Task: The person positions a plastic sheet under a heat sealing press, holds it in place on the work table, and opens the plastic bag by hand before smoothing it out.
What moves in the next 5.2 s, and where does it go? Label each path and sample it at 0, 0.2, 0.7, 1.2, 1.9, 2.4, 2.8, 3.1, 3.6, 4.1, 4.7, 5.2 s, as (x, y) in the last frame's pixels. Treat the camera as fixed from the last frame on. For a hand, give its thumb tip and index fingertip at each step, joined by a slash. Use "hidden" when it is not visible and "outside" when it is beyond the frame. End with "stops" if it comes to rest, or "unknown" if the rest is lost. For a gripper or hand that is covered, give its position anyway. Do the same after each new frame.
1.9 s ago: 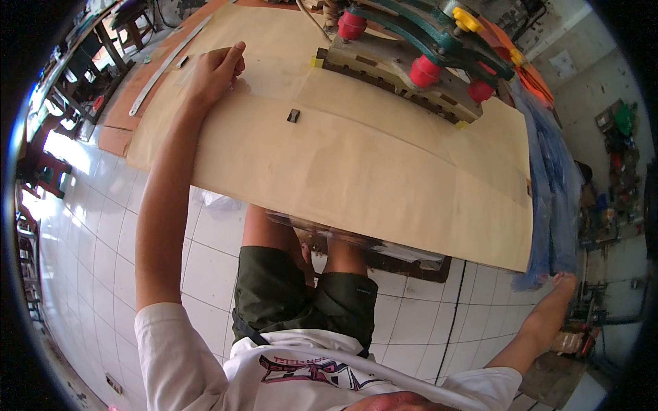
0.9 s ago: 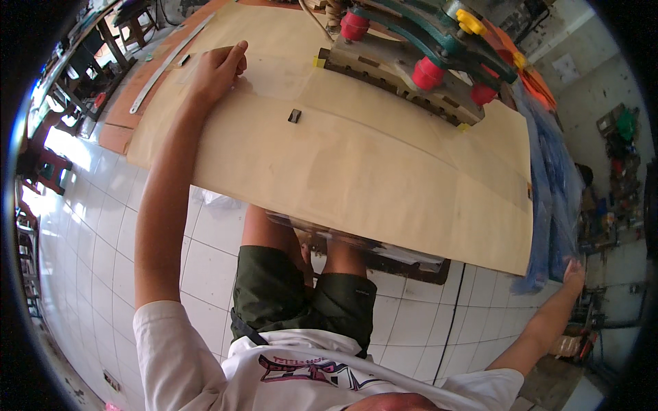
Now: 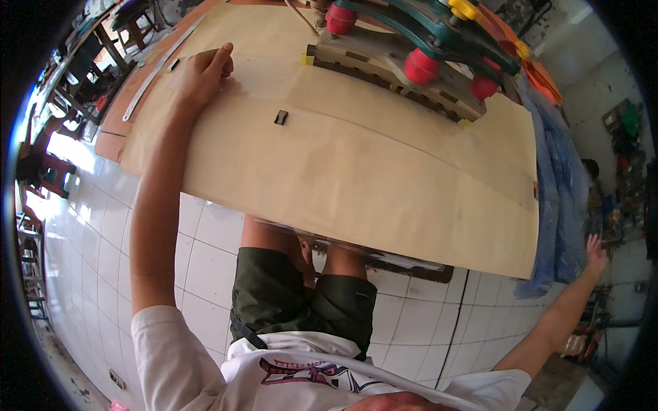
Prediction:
clear plastic bag: (576, 231) (571, 225) (584, 213) (569, 216) (385, 238) (366, 251) (357, 241) (353, 236) (345, 223) (372, 177) (358, 166) (354, 166)
left hand: (229, 44)/(221, 70) (224, 44)/(216, 71) (222, 46)/(215, 73) (202, 38)/(201, 65) (350, 247)/(340, 198) (288, 245)/(269, 215) (255, 230)/(237, 202) (254, 224)/(239, 198) (253, 176)/(249, 160) (299, 82)/(308, 77) (294, 91)/(304, 86) (292, 89)/(302, 85)
right hand: (598, 245)/(594, 238) (597, 237)/(594, 232) (626, 207)/(625, 197) (617, 213)/(617, 194) (424, 251)/(413, 223) (454, 274)/(450, 253) (449, 273)/(461, 258) (443, 267)/(454, 255) (470, 259)/(461, 237) (468, 169)/(454, 156) (461, 171)/(456, 162) (458, 167)/(456, 159)

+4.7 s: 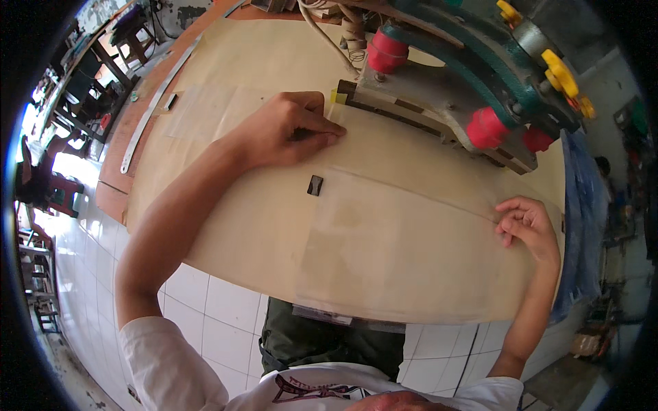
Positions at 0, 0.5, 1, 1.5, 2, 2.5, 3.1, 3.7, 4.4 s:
right hand: (504, 224)/(499, 211) (502, 220)/(499, 209) (504, 219)/(502, 207) (504, 219)/(500, 208) (505, 208)/(499, 197) (503, 211)/(498, 193) (501, 209)/(496, 193) (501, 208)/(496, 194) (509, 203)/(507, 193)

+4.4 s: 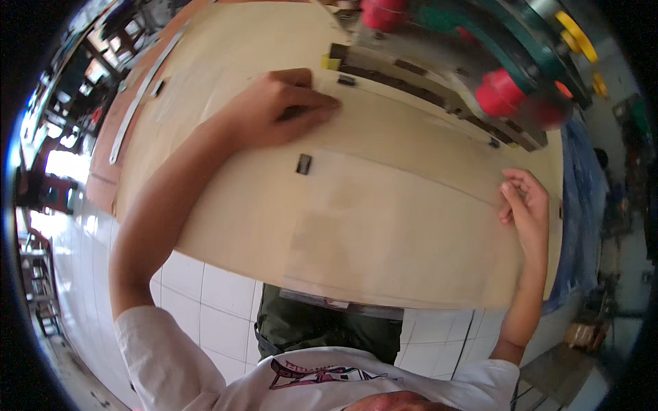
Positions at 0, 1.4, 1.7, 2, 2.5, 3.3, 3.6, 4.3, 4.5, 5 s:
clear plastic bag: (396, 209) (399, 215) (399, 215) (399, 214) (399, 211) (400, 210) (400, 211) (400, 214) (396, 216) (386, 217)
left hand: (321, 113)/(332, 104) (314, 110)/(329, 102) (313, 110)/(330, 102) (314, 111)/(328, 103) (317, 114)/(331, 104) (317, 114)/(331, 104) (320, 111)/(329, 101) (311, 116)/(325, 102) (322, 121)/(336, 102) (326, 125)/(338, 104)
right hand: (506, 184)/(504, 175) (490, 189)/(497, 169) (491, 187)/(497, 167) (492, 186)/(497, 166) (493, 187)/(497, 166) (494, 187)/(497, 167) (496, 187)/(498, 168) (496, 183)/(500, 173) (485, 197)/(491, 179) (497, 225)/(499, 207)

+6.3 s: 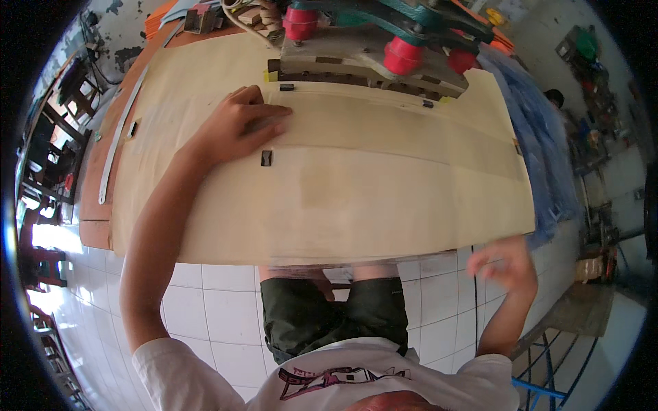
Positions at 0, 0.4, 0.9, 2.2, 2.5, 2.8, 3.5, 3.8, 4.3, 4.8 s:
clear plastic bag: (365, 185) (363, 184) (365, 189) (540, 138) (584, 145) hidden hidden hidden hidden hidden
left hand: (275, 129)/(283, 111) (274, 129)/(283, 112) (274, 131)/(283, 110) (273, 116)/(274, 106) (271, 118)/(274, 109) (264, 115)/(263, 97) unknown
right hand: (481, 278)/(471, 261) (453, 127)/(462, 110) (455, 130)/(464, 112) (574, 157)/(568, 152) (597, 166)/(599, 157) (502, 131)/(503, 122) (491, 139)/(490, 128) (491, 139)/(491, 128) (488, 137)/(487, 126) (486, 136)/(486, 125)

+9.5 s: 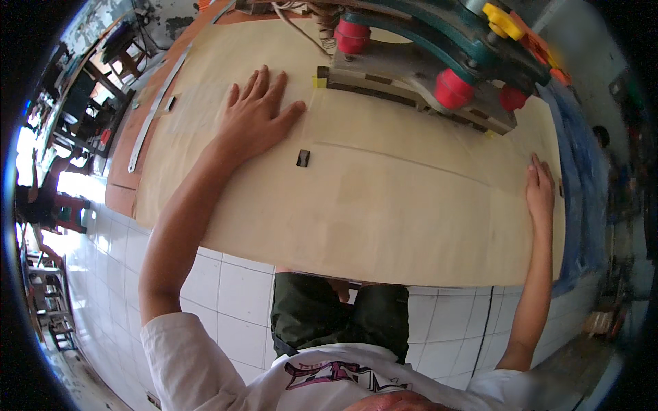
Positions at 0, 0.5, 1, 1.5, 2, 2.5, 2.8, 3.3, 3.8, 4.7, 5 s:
clear plastic bag: hidden hidden hidden hidden hidden (387, 311) (367, 284) (383, 225) (401, 219) (394, 201) (395, 202)
right hand: (532, 166)/(534, 155) (531, 168)/(534, 154) (531, 165)/(532, 154) (545, 171)/(546, 161) (561, 266)/(569, 245) (423, 338)/(422, 331) (412, 296)/(404, 292) (422, 326)/(412, 288) (543, 259)/(533, 222) (490, 175)/(486, 170) (491, 173)/(489, 168)

